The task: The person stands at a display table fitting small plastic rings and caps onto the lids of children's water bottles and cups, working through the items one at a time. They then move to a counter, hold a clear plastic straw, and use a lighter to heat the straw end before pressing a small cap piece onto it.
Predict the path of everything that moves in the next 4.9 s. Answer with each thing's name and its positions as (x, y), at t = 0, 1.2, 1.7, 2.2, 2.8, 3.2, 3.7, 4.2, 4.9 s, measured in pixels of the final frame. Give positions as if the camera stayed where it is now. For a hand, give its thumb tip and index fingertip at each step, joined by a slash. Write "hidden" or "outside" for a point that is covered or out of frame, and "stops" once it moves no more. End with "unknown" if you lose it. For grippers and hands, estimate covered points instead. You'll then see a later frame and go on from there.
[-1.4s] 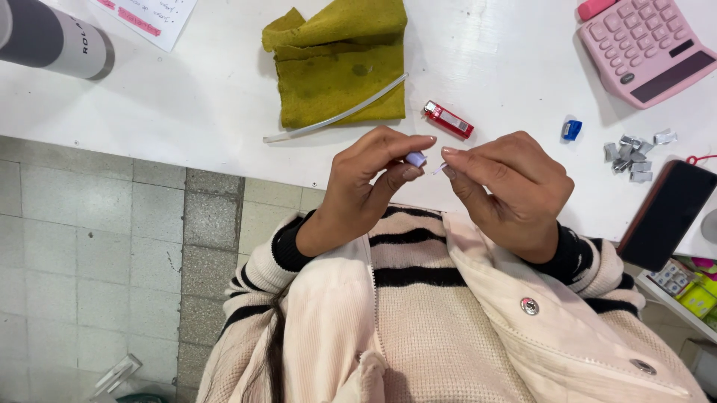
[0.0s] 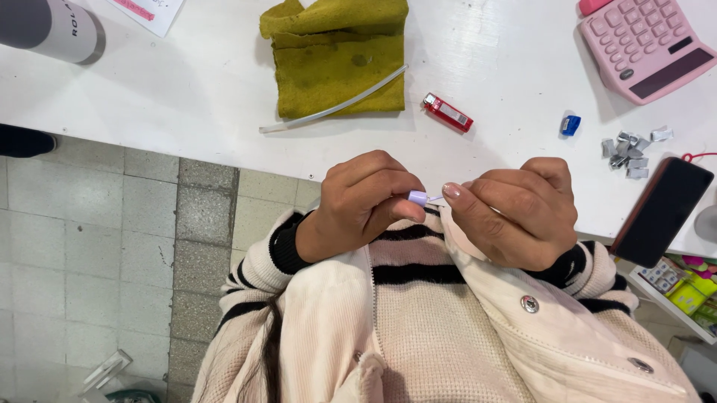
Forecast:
right hand: (450, 194)/(449, 189) (449, 202)/(451, 193) (446, 198)/(452, 197) (448, 201)/(449, 200) (449, 201)/(448, 198) (447, 201)/(446, 198) (447, 205)/(446, 202) (445, 207)/(444, 201) (441, 210)/(445, 205)

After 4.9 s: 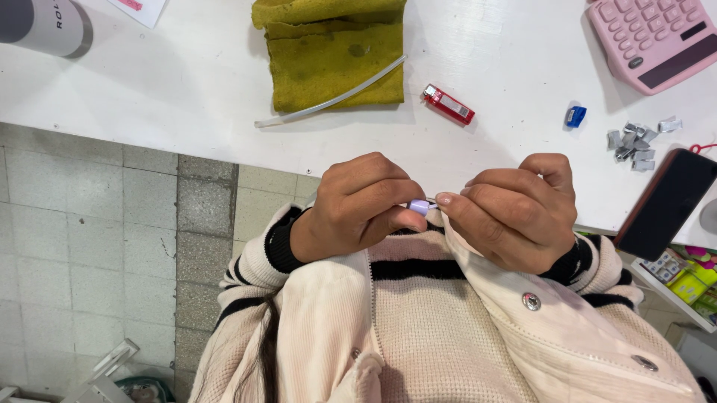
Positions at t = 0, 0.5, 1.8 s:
right hand: (441, 205)/(444, 202) (439, 208)/(444, 202) (435, 219)/(439, 209)

